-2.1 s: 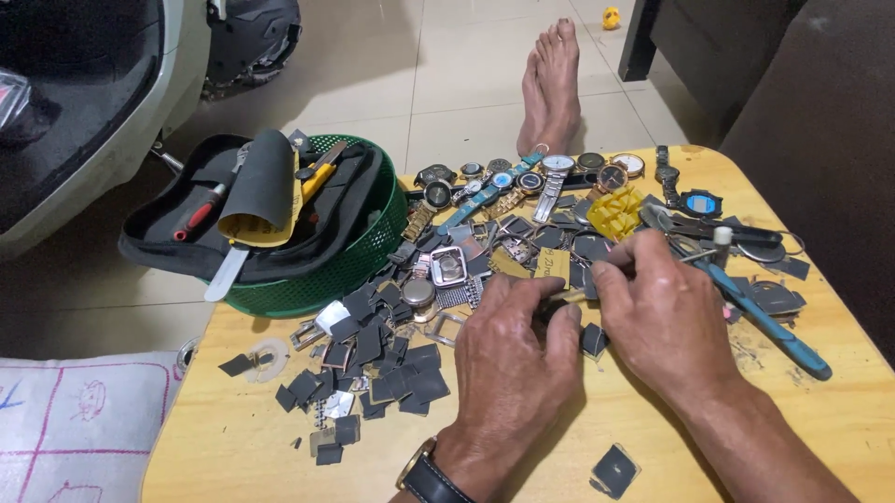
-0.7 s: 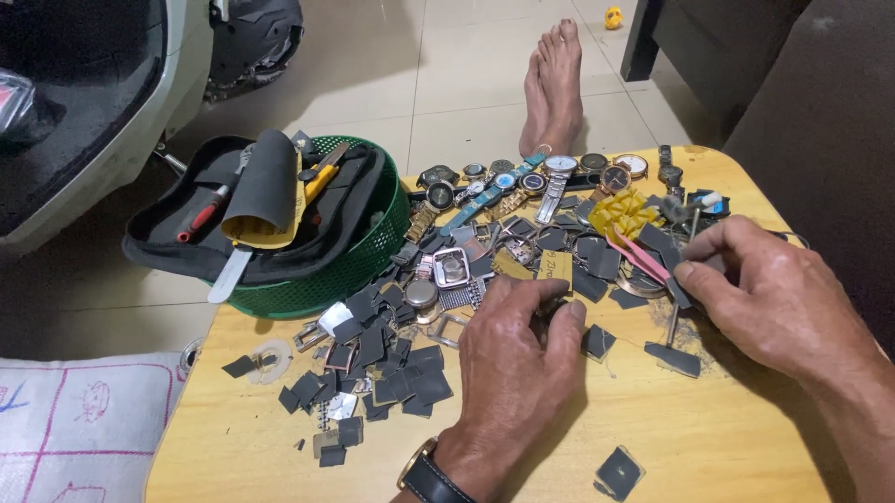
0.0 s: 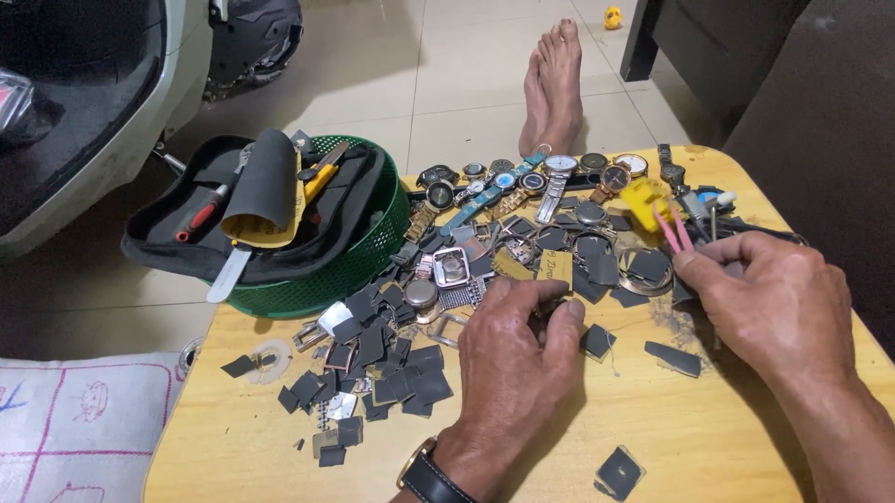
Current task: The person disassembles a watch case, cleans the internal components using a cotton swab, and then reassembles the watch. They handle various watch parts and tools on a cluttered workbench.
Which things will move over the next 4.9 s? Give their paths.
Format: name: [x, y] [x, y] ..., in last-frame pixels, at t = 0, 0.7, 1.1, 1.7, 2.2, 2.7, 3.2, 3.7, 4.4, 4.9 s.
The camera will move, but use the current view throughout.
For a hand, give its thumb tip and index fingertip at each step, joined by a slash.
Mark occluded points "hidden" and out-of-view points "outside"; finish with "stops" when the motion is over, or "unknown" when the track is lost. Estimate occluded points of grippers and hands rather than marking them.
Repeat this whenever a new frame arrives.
small dark sandpaper piece: hidden hidden hidden hidden [621, 279] [616, 280] [577, 302] [572, 298] [560, 291] [563, 295]
rose-gold metal ring: [645, 271] [615, 270] [612, 264] [558, 274] [688, 233] [694, 242] stops
yellow plastic holder: [647, 203] [633, 219] stops
pink tweezers: [675, 235] [634, 246] [705, 304] stops
left hand: [571, 311]/[568, 299] [571, 312]/[567, 303] [569, 308]/[569, 303] [562, 285]/[566, 307] [568, 298]/[567, 294] [556, 307]/[558, 287] [540, 298]/[551, 272] [558, 302]/[564, 286] [540, 293]/[551, 299] [546, 294]/[560, 299]
right hand: [693, 265]/[713, 273] [628, 296]/[642, 301] [626, 296]/[619, 308] [576, 319]/[564, 323] [678, 240]/[701, 237] [639, 280]/[645, 273] [587, 294]/[586, 265] [581, 294]/[573, 262] [568, 291]/[561, 267] [570, 286]/[569, 263]

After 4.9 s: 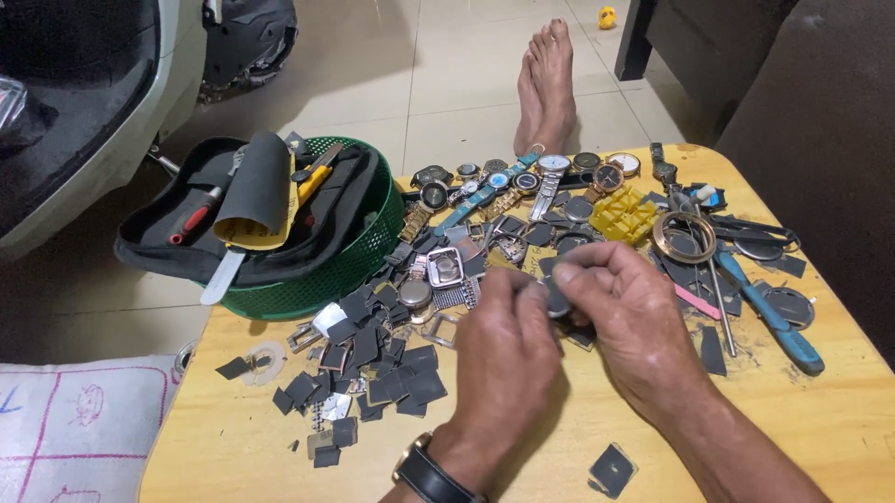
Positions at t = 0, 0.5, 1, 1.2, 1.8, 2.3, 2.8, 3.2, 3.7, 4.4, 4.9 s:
left hand: [539, 291]/[552, 296] [532, 292]/[546, 293] [535, 290]/[544, 297] [548, 296]/[552, 301] [543, 296]/[557, 302] [543, 298]/[559, 305] [542, 292]/[553, 298] [555, 317]/[557, 283] [531, 312]/[523, 262] [524, 308]/[522, 263] [536, 314]/[536, 267]
right hand: [563, 283]/[562, 261] [562, 296]/[559, 263] [564, 286]/[576, 256] [571, 278]/[583, 257] [564, 278]/[576, 260] [563, 278]/[574, 260] [559, 291]/[569, 259] [570, 275]/[572, 254] [554, 284]/[562, 254] [554, 291]/[553, 264] [557, 286]/[559, 262]

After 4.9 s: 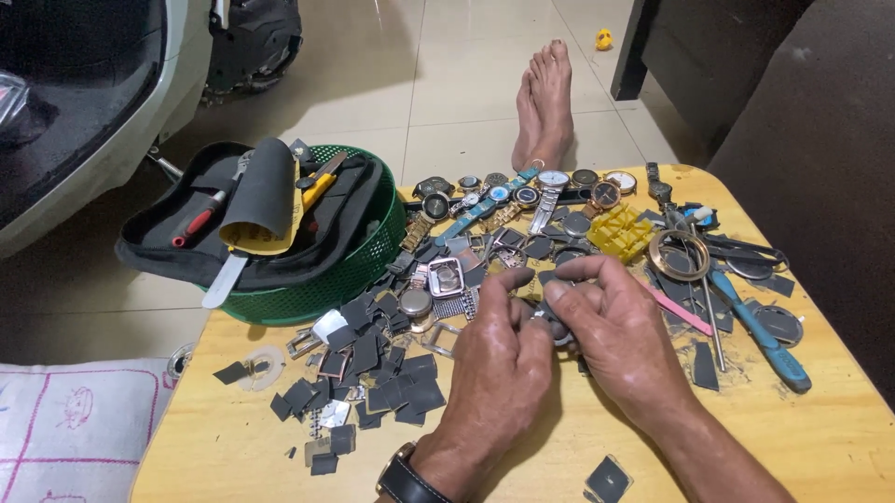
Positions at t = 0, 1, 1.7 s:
small dark sandpaper piece: [554, 319] [557, 287] [554, 291]
right hand: [555, 296]/[556, 272] [572, 283]/[570, 267] [567, 290]/[563, 270]

